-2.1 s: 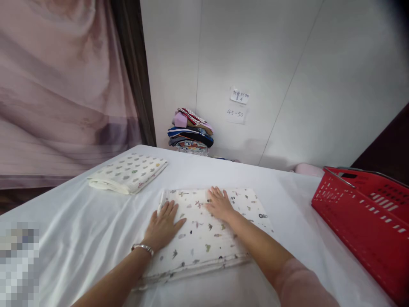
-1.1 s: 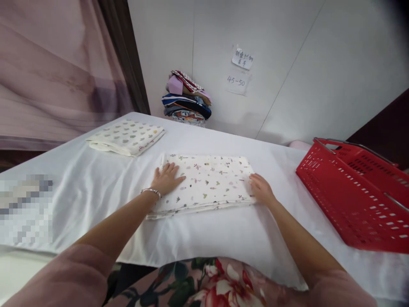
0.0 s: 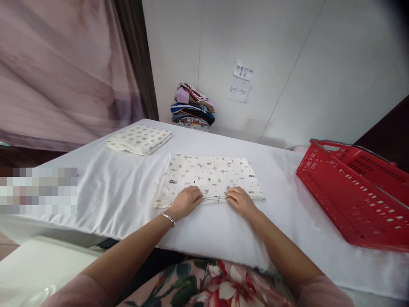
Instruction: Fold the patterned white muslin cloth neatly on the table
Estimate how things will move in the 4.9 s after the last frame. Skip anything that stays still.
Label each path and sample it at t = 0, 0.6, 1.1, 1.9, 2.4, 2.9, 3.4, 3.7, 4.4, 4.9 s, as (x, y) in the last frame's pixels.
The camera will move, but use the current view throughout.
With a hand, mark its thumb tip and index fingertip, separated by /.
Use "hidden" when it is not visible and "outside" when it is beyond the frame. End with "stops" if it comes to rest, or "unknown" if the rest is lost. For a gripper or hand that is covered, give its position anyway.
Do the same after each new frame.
left hand: (202, 198)/(202, 200) (202, 198)/(202, 201) (201, 195)/(203, 195) (205, 199)/(204, 200) (208, 198)/(209, 196) (209, 198)/(210, 203) (209, 197)/(209, 200) (210, 198)/(211, 199) (210, 199)/(211, 201) (210, 203)/(211, 204)
right hand: (228, 197)/(225, 197) (229, 197)/(226, 198) (230, 195)/(226, 196) (227, 196)/(224, 198) (229, 197)/(225, 199) (228, 197)/(223, 196) (228, 197)/(223, 195) (227, 197)/(223, 196) (262, 196)/(257, 196) (257, 192)/(261, 197)

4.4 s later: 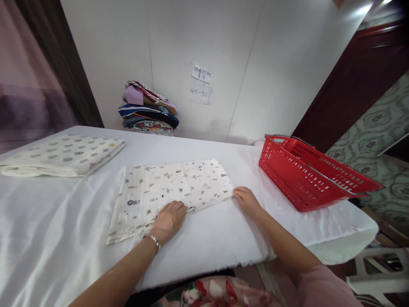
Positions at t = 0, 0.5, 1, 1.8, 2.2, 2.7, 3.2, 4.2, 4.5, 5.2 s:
patterned white muslin cloth: (174, 191) (182, 190) (189, 189) (183, 192) (187, 192) (187, 191) (186, 188) (184, 187) (190, 179) (204, 184)
left hand: (184, 212)/(186, 213) (185, 216)/(187, 216) (186, 217)/(185, 218) (116, 238)/(121, 236) (117, 224)/(116, 230) (125, 215)/(116, 229) (121, 216)/(116, 225) (117, 194)/(127, 198) (156, 161)/(164, 161) (203, 163)/(203, 159)
right hand: (236, 194)/(231, 195) (231, 191)/(235, 195) (231, 191)/(234, 186) (175, 219)/(168, 220) (150, 237)/(142, 237) (153, 236)/(139, 237) (132, 219)/(129, 214) (140, 216)/(134, 196) (195, 176)/(198, 164) (224, 183)/(224, 181)

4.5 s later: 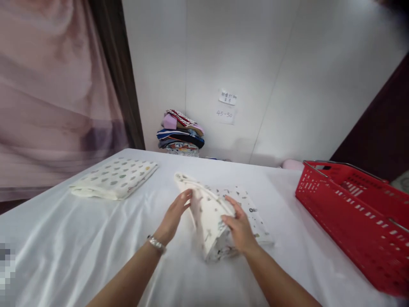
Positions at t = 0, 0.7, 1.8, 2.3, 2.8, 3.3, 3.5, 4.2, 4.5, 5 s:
patterned white muslin cloth: (217, 218) (231, 219) (233, 223) (235, 219) (215, 212) (213, 214) (213, 213) (214, 233) stops
left hand: (184, 194)/(191, 191) (229, 192)/(229, 186) (239, 185)/(236, 183) (213, 200)/(204, 199) (201, 190)/(199, 183) (217, 251)/(217, 229) (220, 260)/(218, 232) (162, 268)/(187, 252) (163, 280)/(189, 255) (183, 269)/(190, 255)
right hand: (223, 218)/(226, 198) (255, 223)/(255, 218) (266, 230)/(266, 234) (266, 229)/(263, 229) (229, 244)/(228, 225) (239, 195)/(237, 193) (239, 198)/(238, 192) (254, 255)/(249, 240) (266, 263)/(254, 238) (266, 265)/(248, 248)

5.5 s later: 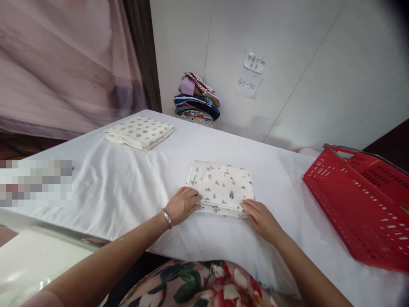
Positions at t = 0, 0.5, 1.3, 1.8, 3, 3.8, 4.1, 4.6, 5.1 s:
left hand: (199, 204)/(203, 200) (206, 201)/(207, 200) (211, 201)/(209, 201) (212, 199)/(210, 200) (210, 200)/(208, 203) (208, 199)/(208, 200) (208, 199)/(210, 200) (205, 201)/(210, 203) (210, 205)/(210, 204)
right hand: (254, 215)/(240, 205) (243, 208)/(236, 202) (236, 207)/(230, 203) (236, 204)/(230, 203) (235, 205)/(231, 205) (241, 210)/(231, 208) (241, 207)/(231, 201) (241, 210)/(234, 208) (240, 211)/(232, 208)

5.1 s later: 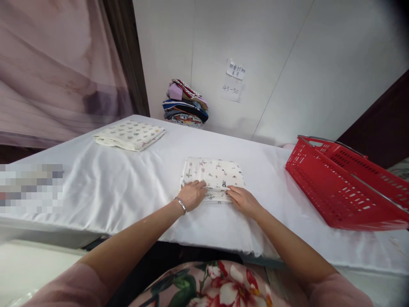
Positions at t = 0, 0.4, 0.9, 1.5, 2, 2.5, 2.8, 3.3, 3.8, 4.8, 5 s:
patterned white muslin cloth: (213, 178) (213, 178) (213, 177) (213, 177) (213, 177) (214, 177) (214, 178) (214, 180) (215, 182) (216, 183) (217, 185)
left hand: (205, 195)/(205, 194) (204, 191)/(205, 193) (206, 191)/(207, 192) (205, 193)/(207, 195) (205, 195)/(208, 196) (206, 196)/(211, 194) (194, 195)/(200, 192) (186, 197)/(191, 190) (181, 185)/(179, 194) (186, 193)/(181, 195) (188, 200)/(183, 201)
right hand: (232, 196)/(225, 195) (230, 195)/(227, 195) (231, 194)/(226, 195) (236, 195)/(230, 197) (234, 198)/(226, 193) (234, 197)/(226, 193) (240, 200)/(231, 193) (240, 201)/(233, 193) (248, 190)/(250, 184) (240, 188)/(245, 181) (244, 188)/(248, 181)

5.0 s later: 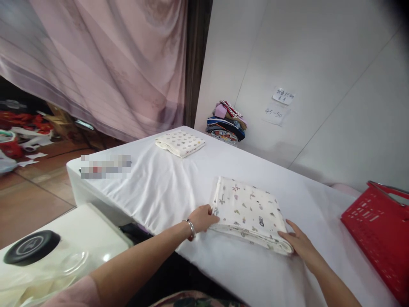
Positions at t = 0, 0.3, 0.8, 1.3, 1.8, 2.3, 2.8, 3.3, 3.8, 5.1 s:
patterned white muslin cloth: (248, 212) (249, 213) (247, 209) (244, 206) (244, 206) (241, 209) (244, 214) (245, 213) (244, 212) (238, 197)
left hand: (217, 219)/(211, 218) (218, 221)/(211, 219) (216, 224)/(214, 220) (217, 226)/(215, 221) (216, 225)/(214, 221) (216, 220)/(212, 220) (220, 184)/(213, 180) (224, 183)/(216, 181) (227, 186)/(225, 182) (214, 206)/(219, 202)
right hand: (280, 226)/(286, 219) (275, 218)/(279, 205) (219, 186)/(223, 177) (216, 188)/(221, 179) (215, 187)/(219, 178) (232, 189)/(237, 181) (263, 196)/(261, 189) (270, 195)/(266, 192) (272, 199)/(273, 191) (259, 219)/(255, 206)

